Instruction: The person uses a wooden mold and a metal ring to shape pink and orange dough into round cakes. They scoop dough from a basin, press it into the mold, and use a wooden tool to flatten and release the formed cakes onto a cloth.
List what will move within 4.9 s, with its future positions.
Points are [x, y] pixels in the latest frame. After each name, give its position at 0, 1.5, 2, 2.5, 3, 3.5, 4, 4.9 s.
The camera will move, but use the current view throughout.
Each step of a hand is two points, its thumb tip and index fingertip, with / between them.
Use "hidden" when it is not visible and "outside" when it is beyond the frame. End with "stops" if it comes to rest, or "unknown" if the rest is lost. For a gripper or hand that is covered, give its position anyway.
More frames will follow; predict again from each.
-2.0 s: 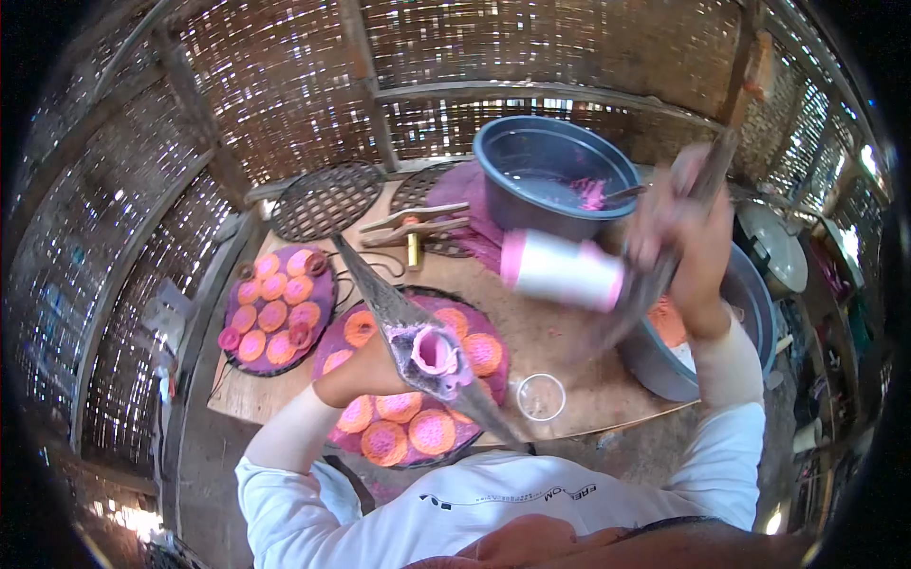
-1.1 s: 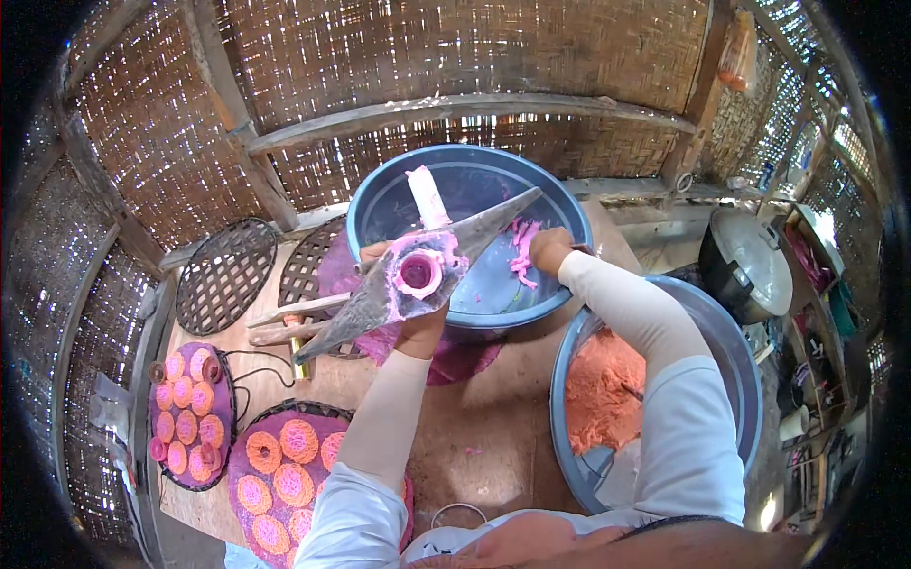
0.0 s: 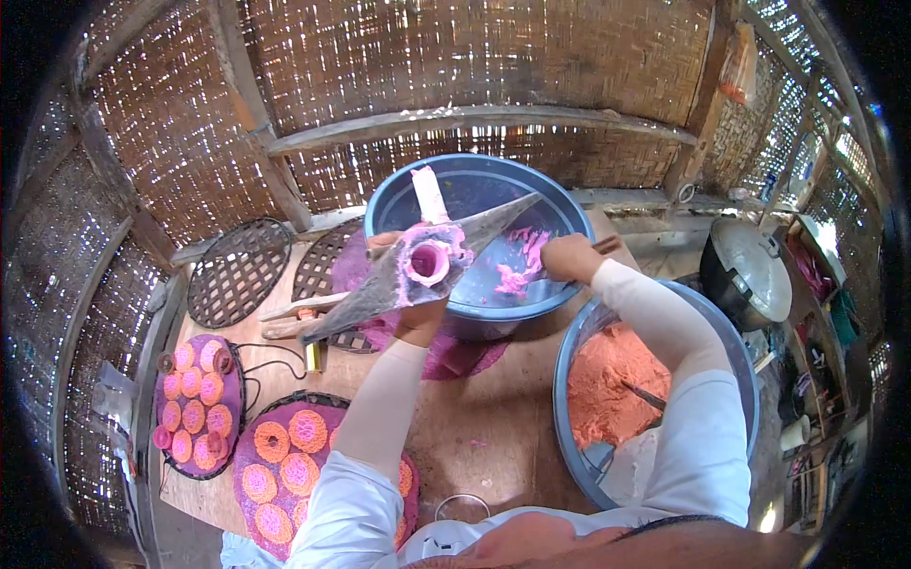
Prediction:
wooden press mold with dough barrel: [424, 265] [242, 432] [250, 431] [279, 422] [279, 443] [310, 440] [313, 427] [316, 432]
wooden plunger with white piston: [433, 213] [252, 387] [259, 385] [272, 375] [271, 394] [303, 384] stops
wooden-handled spatula with pink dough stains: [595, 249] [528, 379] [542, 369] [514, 345] [518, 366] [570, 361] [566, 355] [571, 361]
lump of pink dough: [521, 266] [289, 418] [287, 419] [322, 406] [339, 390] [364, 409] [360, 401] [364, 401]
left hand: [441, 250]/[424, 229] [313, 444]/[281, 411] [320, 442]/[283, 406] [336, 420]/[298, 383] [338, 453]/[303, 384] [394, 438]/[336, 386] [391, 419]/[320, 379] [387, 422]/[348, 395]
right hand: [556, 267]/[557, 263] [337, 524]/[297, 523] [326, 554]/[316, 546] [349, 555]/[342, 536] [414, 556]/[419, 545] [403, 529]/[391, 523] [411, 517]/[397, 508] [410, 510]/[392, 500]

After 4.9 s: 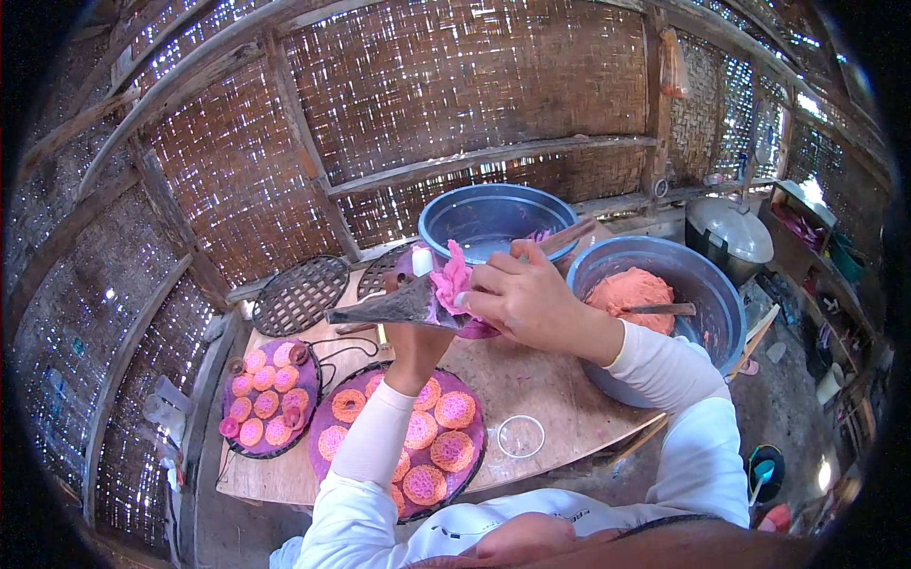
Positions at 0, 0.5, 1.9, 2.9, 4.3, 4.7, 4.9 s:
wooden press mold with dough barrel: [421, 303] [410, 301] [412, 302] [430, 307] [411, 288] [444, 306] [414, 311]
wooden plunger with white piston: [421, 265] [419, 264] hidden [439, 265] hidden [423, 270] [402, 278]
wooden-handled spatula with pink dough stains: [558, 239] [538, 242] [541, 239] [554, 244] [555, 299] [611, 309] [507, 333]
lump of pink dough: [451, 280] [442, 283] [444, 283] [461, 282] [440, 283] [469, 304] [441, 311]
left hand: [465, 295]/[447, 262] [398, 292]/[427, 261] [459, 300]/[430, 266] [480, 295]/[460, 266] [444, 306]/[428, 281] [463, 305]/[451, 293] [442, 309]/[429, 299]
right hand: [488, 310]/[478, 302] [508, 320]/[515, 311] [524, 338]/[530, 335] [487, 323]/[495, 312] [583, 323]/[575, 304] [526, 321]/[513, 302] [527, 350]/[519, 334]

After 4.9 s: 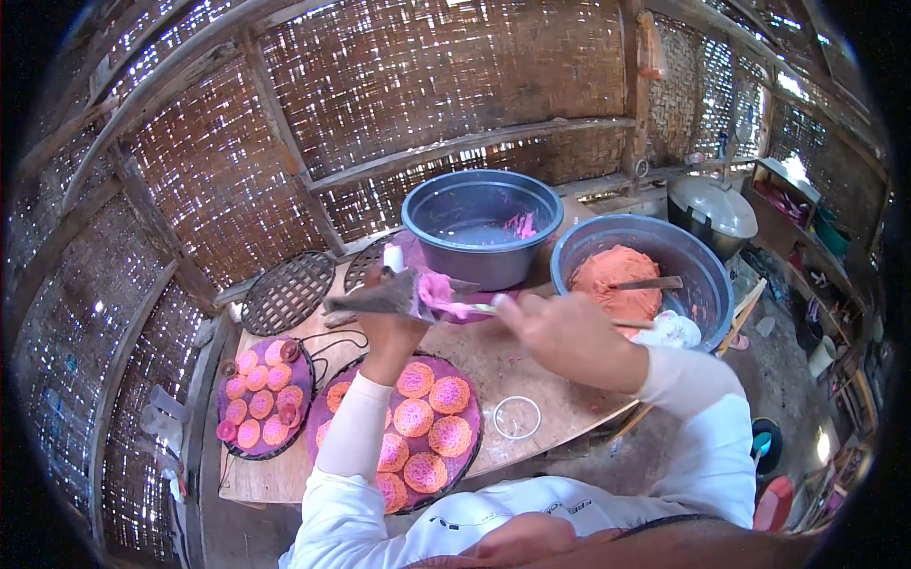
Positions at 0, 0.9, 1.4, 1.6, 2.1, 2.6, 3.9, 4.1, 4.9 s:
wooden press mold with dough barrel: [407, 294] [380, 306] [326, 298] [325, 304] [335, 281] [297, 277] [329, 362] [339, 365] [338, 384]
wooden plunger with white piston: [393, 262] [362, 258] [354, 235] [365, 245] [419, 266] [421, 341] [334, 316] [340, 321] [327, 364]
wooden-handled spatula with pink dough stains: [501, 309] [470, 305] [550, 194] [562, 192] [553, 207] [543, 224] stops
lump of pink dough: [434, 292] [396, 275] [327, 291] [326, 295] [336, 259] hidden hidden hidden hidden
left hand: [434, 291]/[421, 282] [349, 297]/[375, 267] [353, 272]/[330, 268] [360, 286]/[339, 283] [363, 260]/[354, 259] [298, 282]/[302, 264] [314, 366]/[309, 336] [206, 341]/[235, 297] [263, 357]/[269, 345]
right hand: [521, 325]/[512, 309] [479, 327]/[481, 309] [556, 192]/[559, 191] [540, 205]/[543, 207] [480, 210]/[487, 210] [417, 281]/[362, 326] [358, 322]/[360, 364] [363, 327]/[369, 362] [354, 353]/[380, 377]

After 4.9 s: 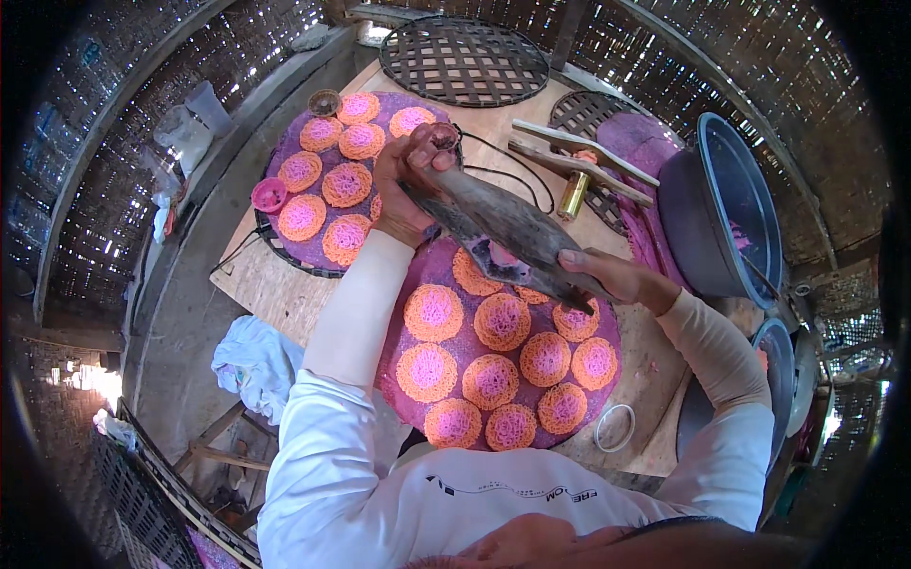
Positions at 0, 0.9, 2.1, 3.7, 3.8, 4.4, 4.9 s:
wooden press mold with dough barrel: [491, 253] [663, 305] [676, 317] stops
wooden plunger with white piston: [501, 220] [670, 296] [652, 318] stops
cloth-lined tray of round cakes: [498, 346] [498, 346] [491, 360] [355, 163] stops
left hand: [402, 137]/[427, 127] [295, 278]/[302, 277] [374, 428]/[382, 404] [367, 412]/[346, 398] [373, 428]/[352, 414] outside outside
right hand: [561, 251]/[547, 285] [657, 358]/[671, 337] [614, 301]/[607, 291] [343, 340]/[353, 344] [333, 364]/[346, 370] outside outside

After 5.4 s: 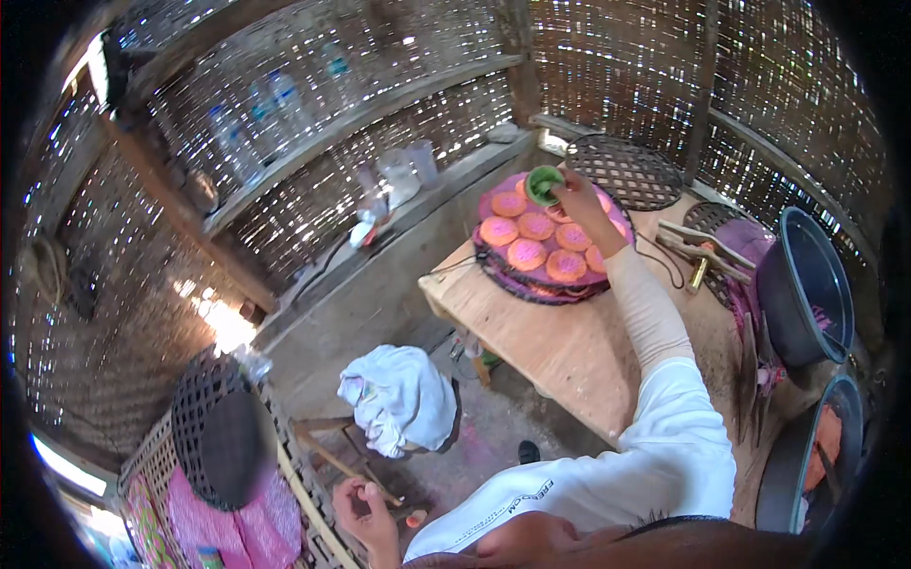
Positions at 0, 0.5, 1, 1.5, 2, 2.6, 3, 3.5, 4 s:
small green cup: [544, 185] [560, 164] [556, 172] [632, 213] [578, 247] [548, 271] [497, 211] [495, 219] [485, 208]
left hand: [370, 487]/[359, 482] [426, 347]/[422, 341] [425, 270]/[422, 267] [464, 260]/[462, 256] [471, 267]/[469, 264] [461, 277]/[458, 274] [445, 280]/[441, 278] [436, 274]/[433, 271] [451, 344]/[439, 333]
right hand: [549, 185]/[543, 177] [565, 163]/[566, 160] [566, 174]/[566, 171] [641, 210]/[641, 204] [584, 237]/[582, 236] [550, 256]/[549, 253] [501, 201]/[495, 197] [500, 202]/[496, 200] [449, 285]/[445, 283]

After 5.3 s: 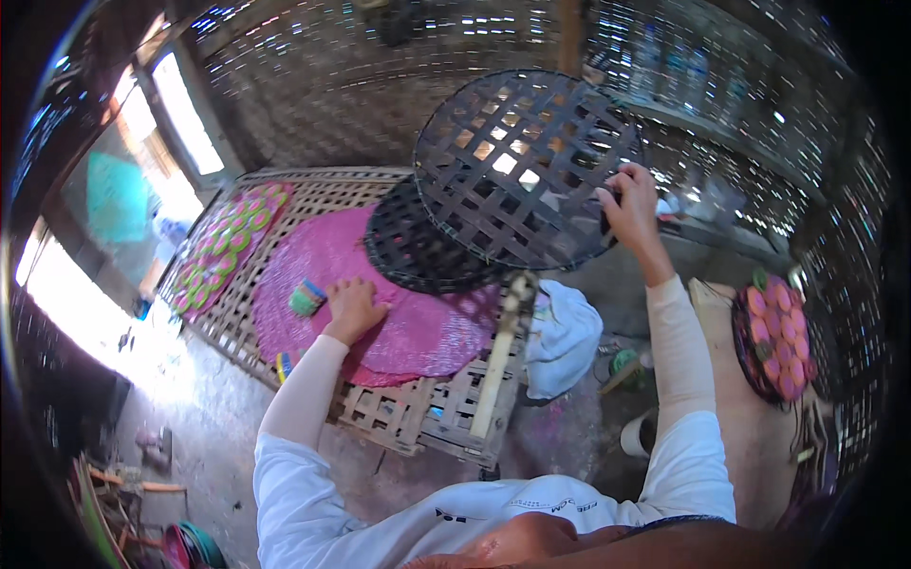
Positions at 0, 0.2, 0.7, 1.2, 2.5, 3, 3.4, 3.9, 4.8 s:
round black woven tray: [530, 169] [674, 262] [726, 473] [738, 483] [745, 486] [745, 486] [745, 486] [745, 486] hidden
round pink mesh cloth: [316, 270] [328, 275] [348, 271] [327, 266] [350, 244] [530, 263] [788, 289] [766, 477] [729, 487]
left hand: [385, 306]/[370, 293] [367, 293]/[358, 292] [352, 273]/[344, 267] [345, 268]/[341, 262] [323, 303]/[297, 265] [399, 362]/[344, 239] [712, 311]/[723, 297] [717, 474]/[733, 479] [721, 412]/[721, 396]
right hand: [603, 197]/[613, 189] [727, 316]/[737, 312] [710, 527]/[714, 531] [733, 518]/[751, 513] [376, 153]/[380, 144] [599, 73]/[600, 54] [880, 284]/[882, 274] [767, 542]/[771, 538] outside

